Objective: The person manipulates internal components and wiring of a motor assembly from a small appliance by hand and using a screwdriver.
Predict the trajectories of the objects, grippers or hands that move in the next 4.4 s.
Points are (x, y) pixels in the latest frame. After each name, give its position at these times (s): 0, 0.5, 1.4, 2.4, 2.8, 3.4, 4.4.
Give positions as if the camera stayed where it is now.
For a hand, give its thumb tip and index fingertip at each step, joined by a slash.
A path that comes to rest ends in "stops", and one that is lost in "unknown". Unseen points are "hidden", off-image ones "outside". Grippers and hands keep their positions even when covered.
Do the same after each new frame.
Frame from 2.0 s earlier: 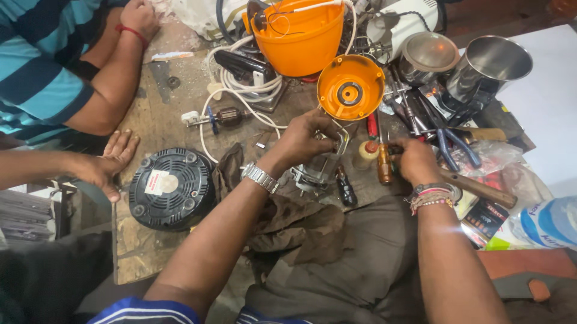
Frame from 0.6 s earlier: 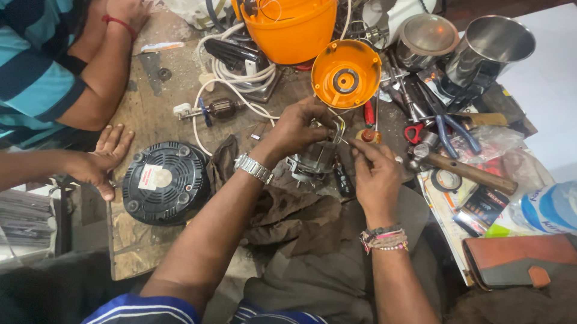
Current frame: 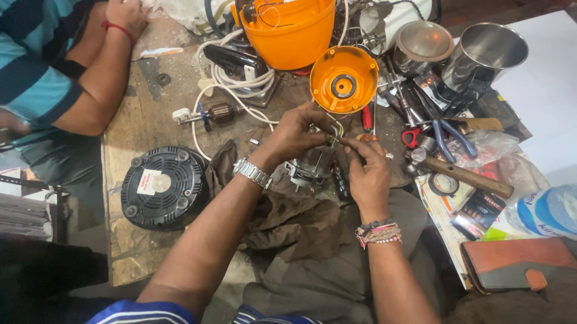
small green-handled screwdriver: (345, 144) (344, 145) (344, 144) (344, 144) (344, 144) (345, 145) (388, 155)
right hand: (348, 149)/(346, 139) (349, 149)/(343, 138) (352, 156)/(341, 137) (351, 152)/(341, 136) (351, 152)/(340, 135) (352, 152)/(341, 136) (393, 163)/(397, 152)

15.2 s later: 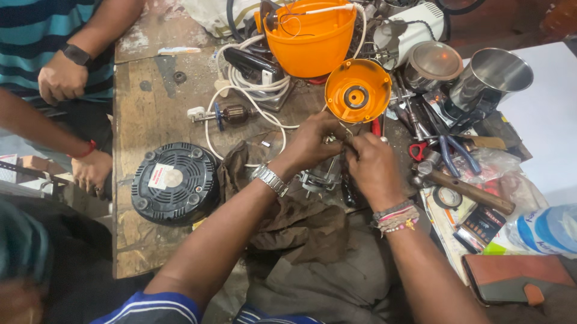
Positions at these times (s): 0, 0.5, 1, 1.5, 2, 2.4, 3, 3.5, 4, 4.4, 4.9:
left hand: (340, 147)/(340, 138) (342, 149)/(341, 138) (342, 148)/(341, 138) (340, 150)/(344, 138) (343, 149)/(341, 123) (341, 150)/(344, 137) (339, 150)/(344, 138) (339, 148)/(342, 138) (339, 150)/(349, 138) stops
right hand: (348, 151)/(350, 144) (352, 150)/(349, 142) (347, 147)/(349, 144) (347, 146)/(348, 144) (346, 146)/(346, 144) (346, 145)/(351, 141) (353, 147)/(347, 140) (354, 146)/(347, 139) (357, 144)/(357, 137) (357, 144)/(363, 136) (357, 156)/(363, 149)

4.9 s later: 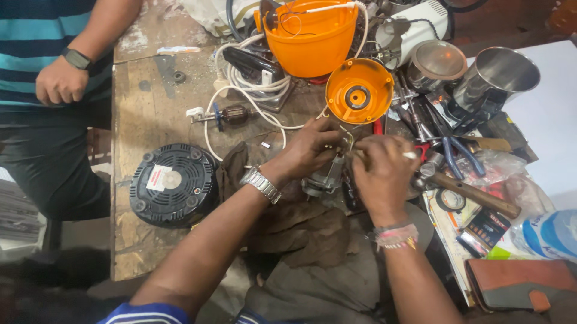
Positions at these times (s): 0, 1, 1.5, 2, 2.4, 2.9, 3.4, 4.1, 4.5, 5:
right hand: (356, 158)/(362, 151) (345, 159)/(350, 151) (350, 155)/(349, 149) (348, 158)/(350, 145) (351, 150)/(352, 146) stops

